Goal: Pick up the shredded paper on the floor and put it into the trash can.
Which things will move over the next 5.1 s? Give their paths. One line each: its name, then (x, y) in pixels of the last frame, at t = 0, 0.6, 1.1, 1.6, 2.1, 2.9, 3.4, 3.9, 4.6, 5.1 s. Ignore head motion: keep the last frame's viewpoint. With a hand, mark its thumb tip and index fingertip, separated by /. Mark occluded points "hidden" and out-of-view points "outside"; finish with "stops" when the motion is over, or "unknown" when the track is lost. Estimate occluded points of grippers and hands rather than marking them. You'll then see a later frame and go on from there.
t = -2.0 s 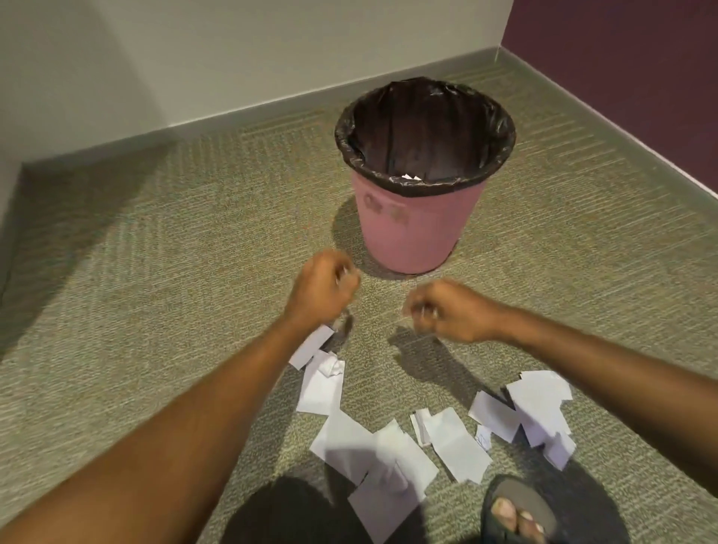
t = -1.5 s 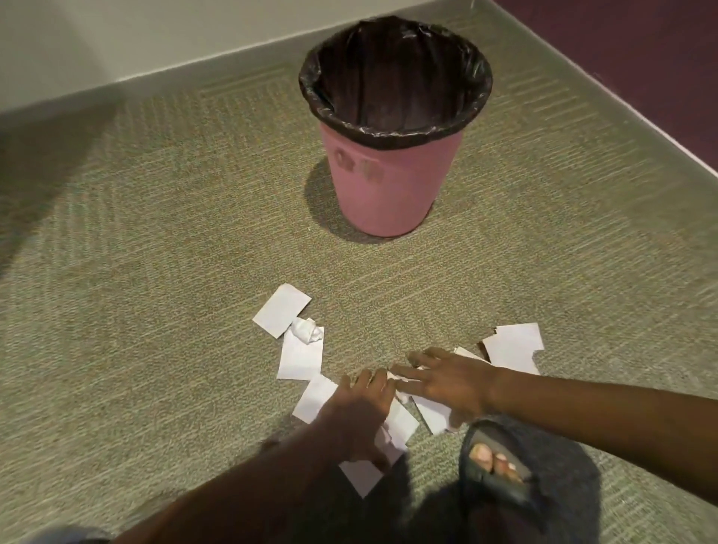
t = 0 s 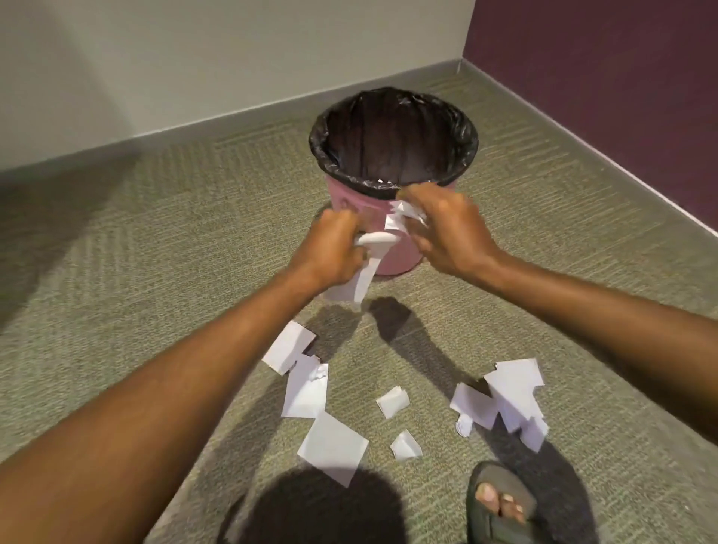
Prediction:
bunch of large white paper pieces: (361, 269) (362, 150) (396, 175) hidden hidden hidden hidden hidden hidden hidden
white paper piece, creased: (404, 215) (402, 109) hidden hidden hidden hidden hidden hidden hidden hidden
overlapping white paper pieces: (515, 390) (515, 390) (515, 390) (515, 390) (517, 390) (508, 374) (492, 266) (446, 125) hidden hidden
white paper slip with crumpled scrap: (473, 406) (473, 406) (473, 406) (473, 406) (496, 414) (487, 433) (446, 307) (377, 125) hidden hidden
left hand: (366, 255)/(371, 243) (363, 132)/(348, 106) (374, 104)/(345, 99) (393, 352)/(383, 335) (486, 432)/(475, 387) (468, 423)/(476, 407) (436, 318)/(430, 310) (374, 149)/(366, 147) (359, 292)/(347, 293) (413, 469)/(419, 401)
right hand: (409, 219)/(401, 202) (420, 116)/(414, 92) (438, 116)/(433, 114) (503, 372)/(501, 342) (515, 411)/(508, 352) (519, 379)/(524, 368) (490, 277)/(485, 267) (441, 148)/(444, 143) (463, 245)/(462, 246) (519, 449)/(519, 406)

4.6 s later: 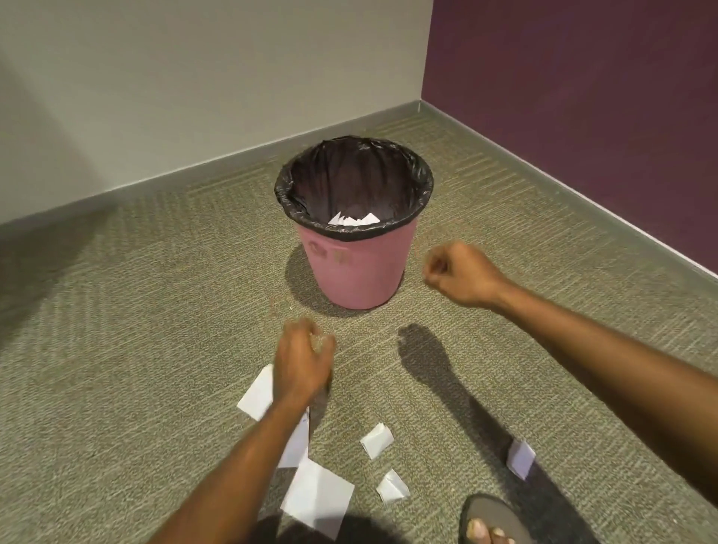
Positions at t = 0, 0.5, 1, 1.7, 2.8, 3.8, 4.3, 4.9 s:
small folded paper scrap: (521, 458) hidden hidden (424, 228) hidden hidden hidden hidden
pair of small folded paper scraps: (384, 461) (384, 461) (391, 476) (365, 206) hidden hidden hidden hidden
white paper piece with crumpled wad: (258, 394) (258, 394) (258, 394) (258, 394) (272, 388) (272, 381) (261, 252) (317, 175)
square white paper piece: (317, 497) (317, 497) (317, 497) (317, 497) (317, 497) (298, 484) (306, 262) (363, 168)
left hand: (332, 332)/(322, 333) (402, 513)/(403, 438) (383, 484)/(392, 467) (348, 215)/(354, 215) (292, 425)/(267, 373) (255, 397)/(263, 395) (258, 256)/(262, 251) (320, 190)/(320, 173)
right hand: (428, 279)/(426, 281) (507, 478)/(504, 432) (504, 452)/(496, 440) (425, 211)/(416, 201) (319, 449)/(323, 429) (333, 468)/(313, 466) (324, 272)/(318, 276) (373, 188)/(378, 178)

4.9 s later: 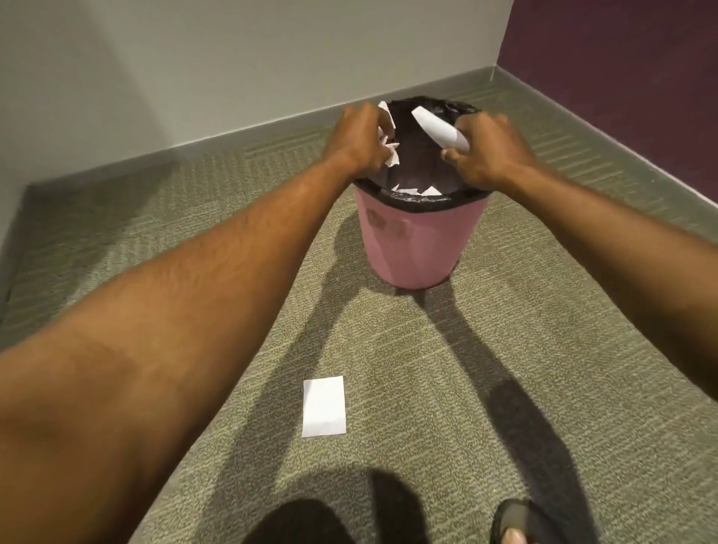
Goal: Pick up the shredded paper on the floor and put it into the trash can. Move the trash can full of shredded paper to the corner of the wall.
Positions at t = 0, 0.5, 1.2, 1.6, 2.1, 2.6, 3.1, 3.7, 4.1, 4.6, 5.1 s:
pink trash can with black liner: (420, 202) (420, 202) (420, 202) (420, 202) (420, 202) (423, 196) (424, 191) outside hidden hidden hidden
rectangular white paper piece: (324, 406) (324, 406) (337, 421) (369, 317) (403, 172) hidden hidden hidden hidden hidden hidden
left hand: (388, 153)/(390, 134) (406, 150)/(396, 142) (349, 425)/(339, 389) (360, 270)/(357, 274) (396, 120)/(391, 128) (350, 154)/(351, 163) (352, 169)/(347, 159) outside unknown
right hand: (448, 154)/(455, 144) (448, 171)/(458, 158) (471, 190)/(472, 192) (471, 189)/(472, 193) (470, 192)/(469, 195) (516, 147)/(518, 176) (501, 166)/(511, 174) outside unknown

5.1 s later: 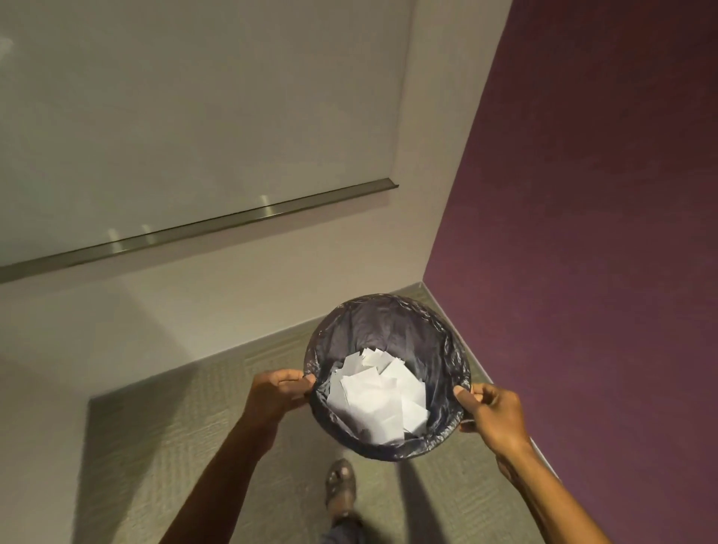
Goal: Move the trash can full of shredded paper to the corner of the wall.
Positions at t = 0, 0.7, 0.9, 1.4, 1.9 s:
pink trash can with black liner: (387, 378) (424, 310) (433, 293) (433, 285) (417, 309)
left hand: (319, 380)/(315, 388) (374, 289)/(372, 292) (387, 273)/(386, 275) (397, 274)/(399, 270) (393, 291)/(392, 300)
right hand: (457, 390)/(462, 407) (479, 318)/(483, 331) (484, 300)/(488, 310) (473, 290)/(474, 294) (444, 317)/(448, 325)

